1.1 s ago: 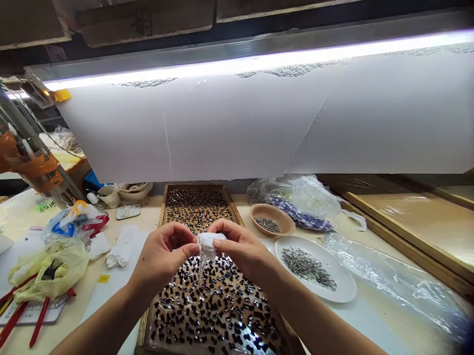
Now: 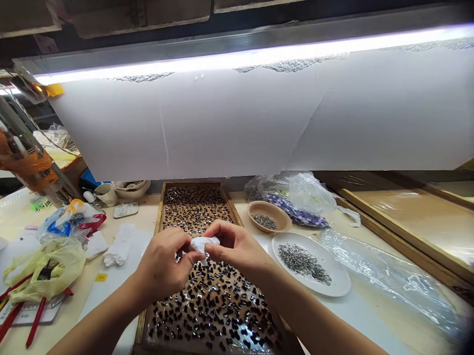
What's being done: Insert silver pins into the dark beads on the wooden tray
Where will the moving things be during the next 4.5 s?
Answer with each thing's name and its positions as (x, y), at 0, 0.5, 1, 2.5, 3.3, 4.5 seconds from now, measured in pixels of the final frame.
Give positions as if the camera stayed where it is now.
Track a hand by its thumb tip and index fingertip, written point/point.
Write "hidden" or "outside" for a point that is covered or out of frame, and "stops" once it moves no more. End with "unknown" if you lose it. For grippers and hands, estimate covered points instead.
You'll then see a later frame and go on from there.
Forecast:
small plastic glue cone wrapped in white tissue: (204, 245) (208, 253) (201, 240) (195, 234) (201, 240) (262, 239)
left hand: (199, 250)/(192, 256) (197, 263)/(204, 255) (198, 244)/(189, 256) (200, 235)/(198, 244) (204, 244)/(205, 251) (153, 200)/(155, 190)
right hand: (203, 250)/(206, 241) (212, 248)/(212, 246) (202, 246)/(207, 238) (194, 243)/(194, 238) (198, 246)/(193, 244) (253, 243)/(260, 243)

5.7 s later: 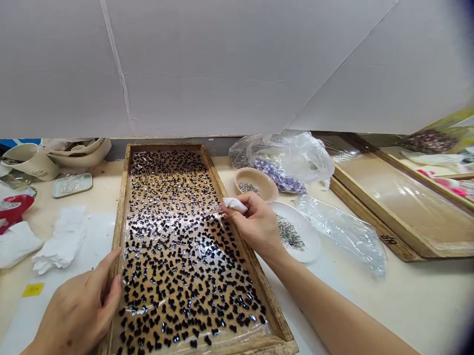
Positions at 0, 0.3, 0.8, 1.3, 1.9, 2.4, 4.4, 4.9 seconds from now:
small plastic glue cone wrapped in white tissue: (235, 205) (233, 205) (232, 206) (236, 202) (235, 203) (236, 204) (242, 200) (247, 198)
right hand: (222, 205)/(230, 207) (221, 205)/(229, 206) (220, 206)/(228, 208) (224, 203)/(230, 204) (223, 205)/(229, 205) (224, 204)/(230, 206) (231, 201)/(238, 203) (237, 199)/(242, 200)

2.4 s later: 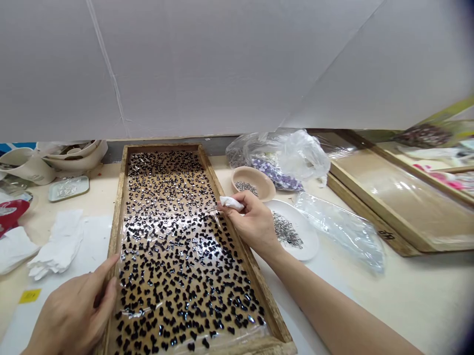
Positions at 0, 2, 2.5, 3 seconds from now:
small plastic glue cone wrapped in white tissue: (232, 204) (238, 200) (244, 198) (241, 197)
right hand: (220, 205)/(227, 205) (227, 201)/(234, 203) (234, 199)/(239, 199) (232, 197)/(235, 199)

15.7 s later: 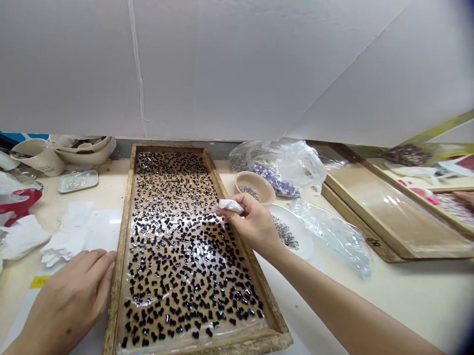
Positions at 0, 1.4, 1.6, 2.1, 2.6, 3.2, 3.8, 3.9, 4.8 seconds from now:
small plastic glue cone wrapped in white tissue: (230, 206) (227, 207) (223, 207) (218, 209) (219, 208) (213, 207) (213, 208) (213, 207) (203, 207)
right hand: (220, 209)/(226, 210) (219, 208)/(223, 209) (216, 210)/(219, 209) (212, 212)/(215, 211) (212, 212)/(215, 210) (206, 210)/(210, 209) (207, 210)/(209, 209) (207, 210)/(209, 208) (199, 209)/(200, 209)

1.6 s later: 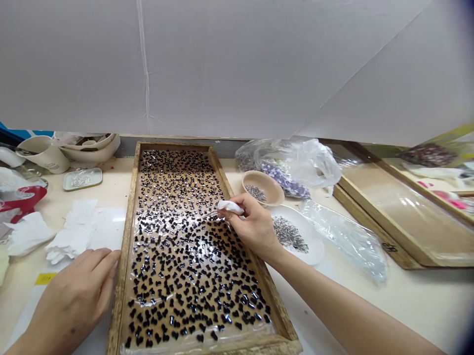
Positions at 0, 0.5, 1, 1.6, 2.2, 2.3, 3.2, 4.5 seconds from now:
small plastic glue cone wrapped in white tissue: (230, 207) (225, 209) (226, 208) (219, 207) (219, 208) (219, 207) (209, 206) (198, 206)
right hand: (222, 210)/(226, 210) (219, 212)/(221, 211) (218, 212)/(222, 211) (212, 209)/(216, 209) (213, 210)/(215, 209) (213, 210)/(216, 208) (204, 209)/(206, 209) (192, 209)/(197, 209)

